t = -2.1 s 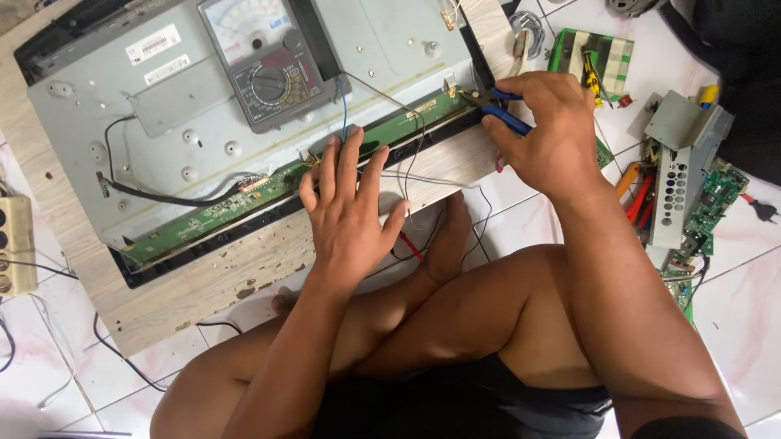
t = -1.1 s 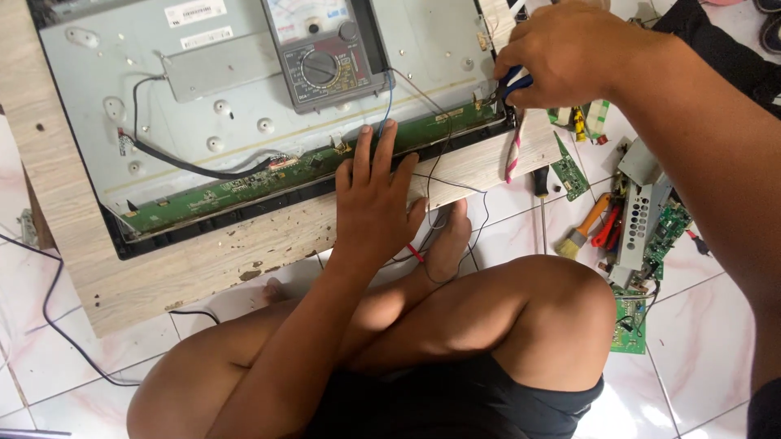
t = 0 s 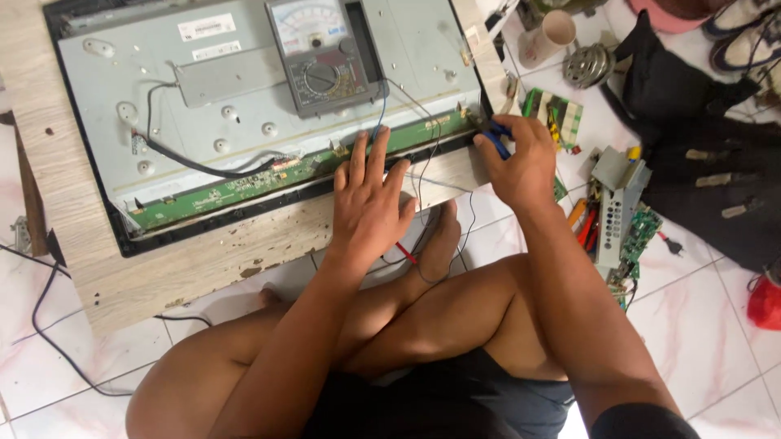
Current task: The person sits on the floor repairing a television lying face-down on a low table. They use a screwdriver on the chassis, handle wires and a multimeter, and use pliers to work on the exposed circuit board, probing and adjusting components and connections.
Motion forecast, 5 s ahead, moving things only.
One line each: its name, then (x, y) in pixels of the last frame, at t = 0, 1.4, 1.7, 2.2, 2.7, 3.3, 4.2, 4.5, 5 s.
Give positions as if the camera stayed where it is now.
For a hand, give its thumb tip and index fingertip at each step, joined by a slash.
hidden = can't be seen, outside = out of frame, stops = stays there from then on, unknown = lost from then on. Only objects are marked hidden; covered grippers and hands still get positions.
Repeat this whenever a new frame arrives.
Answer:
blue-handled pliers: (493, 135) (480, 141) (490, 155) (459, 184) (496, 139) (505, 87) (496, 77) stops
left hand: (413, 201)/(403, 162) (414, 198)/(403, 162) (414, 198)/(405, 162) (414, 198)/(405, 162) (415, 195)/(407, 161) (419, 190)/(413, 160) (426, 190)/(414, 157) stops
right hand: (479, 137)/(497, 118) (493, 120)/(482, 135) (490, 163)/(483, 156) (461, 198)/(436, 176) (491, 154)/(494, 124) (512, 104)/(505, 78) (510, 90)/(497, 65) (511, 91)/(496, 71) (515, 91)/(501, 66)

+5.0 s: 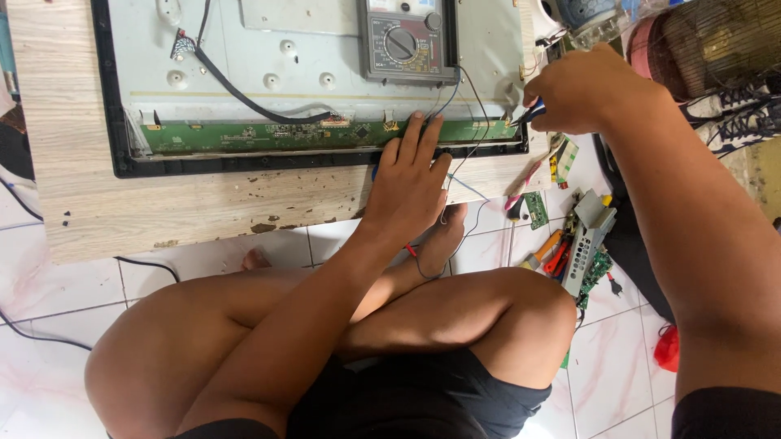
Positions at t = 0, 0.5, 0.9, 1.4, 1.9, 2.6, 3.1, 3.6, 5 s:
blue-handled pliers: (531, 112) (526, 113) (528, 112) (536, 144) (537, 135) (542, 132) (534, 126) (529, 125) (531, 139)
left hand: (443, 193)/(442, 158) (441, 192)/(442, 158) (441, 191)/(442, 157) (438, 184)/(442, 158) (436, 182)/(438, 164) (437, 176)/(436, 165) (435, 174)/(437, 164) (435, 178)/(437, 163) (447, 190)/(448, 153)
right hand: (540, 129)/(531, 103) (528, 127)/(528, 104) (530, 128)/(532, 103) (521, 148)/(536, 140) (529, 144)/(540, 125) (528, 145)/(540, 127) (530, 139)/(542, 117) (523, 138)/(533, 118) (519, 144)/(532, 129)

